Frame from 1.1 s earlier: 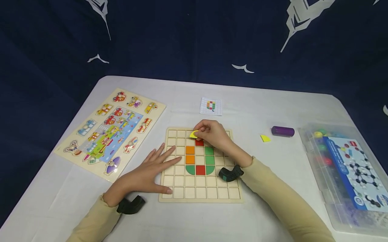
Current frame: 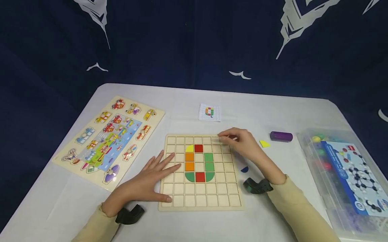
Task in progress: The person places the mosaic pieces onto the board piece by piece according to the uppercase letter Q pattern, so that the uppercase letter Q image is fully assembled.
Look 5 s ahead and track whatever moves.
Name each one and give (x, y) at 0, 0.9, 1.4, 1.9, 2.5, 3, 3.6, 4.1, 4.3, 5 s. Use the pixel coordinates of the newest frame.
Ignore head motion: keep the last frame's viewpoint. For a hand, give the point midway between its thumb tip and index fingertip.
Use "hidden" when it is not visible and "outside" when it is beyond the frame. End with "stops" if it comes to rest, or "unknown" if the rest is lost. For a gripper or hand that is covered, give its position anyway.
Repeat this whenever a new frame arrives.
yellow quarter-circle mosaic piece: (264, 144) (263, 143) (265, 146) (238, 143) (209, 145) (207, 150) stops
blue semicircle mosaic piece: (245, 169) (245, 169) (245, 169) (245, 169) (245, 169) (245, 169) (245, 169) (245, 170) (244, 169) (233, 169)
right hand: (225, 138) (269, 144) (270, 147) (245, 142) (214, 143) (212, 147) (230, 140) (249, 167) (248, 170) (237, 171)

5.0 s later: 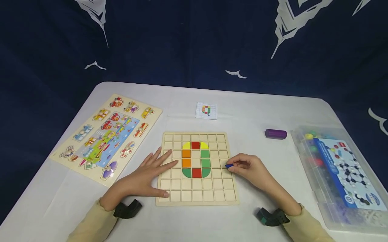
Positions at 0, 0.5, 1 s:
blue semicircle mosaic piece: (229, 165) (212, 177) hidden
right hand: (232, 167) (214, 179) unknown

